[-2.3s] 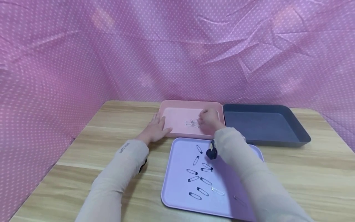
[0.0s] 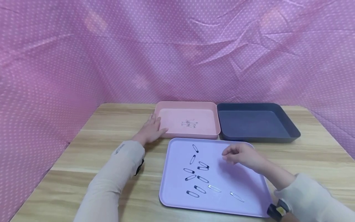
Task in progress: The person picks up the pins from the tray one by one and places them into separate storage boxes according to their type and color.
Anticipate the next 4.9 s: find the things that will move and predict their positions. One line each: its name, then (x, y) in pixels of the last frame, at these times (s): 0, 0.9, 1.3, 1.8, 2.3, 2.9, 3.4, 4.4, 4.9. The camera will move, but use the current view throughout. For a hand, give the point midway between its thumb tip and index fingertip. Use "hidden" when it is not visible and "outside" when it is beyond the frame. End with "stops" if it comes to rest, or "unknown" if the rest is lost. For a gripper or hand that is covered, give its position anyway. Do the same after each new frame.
silver safety pin: (237, 197) (237, 197) (235, 195) (234, 194) (231, 177) (219, 158) (213, 142) (200, 122) (196, 124)
right hand: (221, 157) (229, 190) (231, 194) (231, 193) (228, 178) (215, 158) (207, 143) (196, 120) (195, 122)

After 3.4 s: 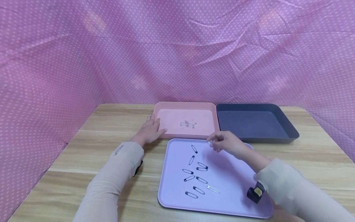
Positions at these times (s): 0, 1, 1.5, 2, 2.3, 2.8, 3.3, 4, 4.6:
silver safety pin: (212, 143) (199, 122) (195, 124) (196, 128) stops
right hand: (206, 144) (195, 121) (194, 122) (196, 124) (196, 124) (200, 124) (204, 135) (204, 159) (203, 181)

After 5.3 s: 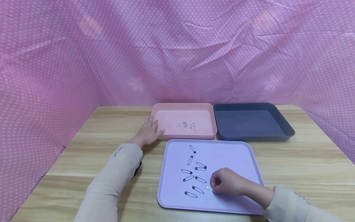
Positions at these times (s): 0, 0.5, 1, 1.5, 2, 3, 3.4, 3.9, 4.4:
silver safety pin: (211, 189) (211, 187) (209, 181) (206, 163) (202, 138) (186, 130) stops
right hand: (212, 189) (212, 188) (211, 183) (208, 166) (202, 141) (187, 128) (184, 130) (184, 127) (186, 125)

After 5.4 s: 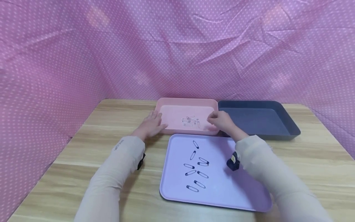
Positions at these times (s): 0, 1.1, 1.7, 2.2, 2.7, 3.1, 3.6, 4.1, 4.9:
left hand: (161, 118) (176, 124) (187, 134) (193, 140) (195, 141) (195, 141) (195, 144) (194, 146) (197, 139)
right hand: (206, 119) (250, 120) (269, 122) (273, 123) (275, 123) stops

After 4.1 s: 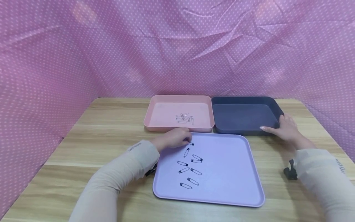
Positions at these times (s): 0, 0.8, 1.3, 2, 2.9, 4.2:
black safety pin: (190, 142) (193, 137) (205, 129) (218, 121) (236, 115) (235, 123)
left hand: (187, 143) (190, 137) (200, 128) (213, 119) (230, 114) (231, 120)

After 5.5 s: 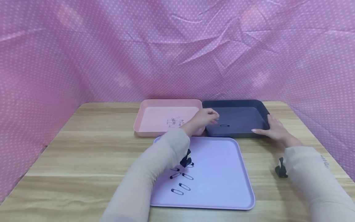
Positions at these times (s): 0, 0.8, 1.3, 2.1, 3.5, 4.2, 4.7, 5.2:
black safety pin: (178, 158) (178, 158) (178, 158) (178, 158) (179, 158) (180, 155) (189, 142) (199, 130)
left hand: (216, 116) (199, 123) (189, 135) (177, 148) (176, 155) (176, 152) (184, 140) (196, 130)

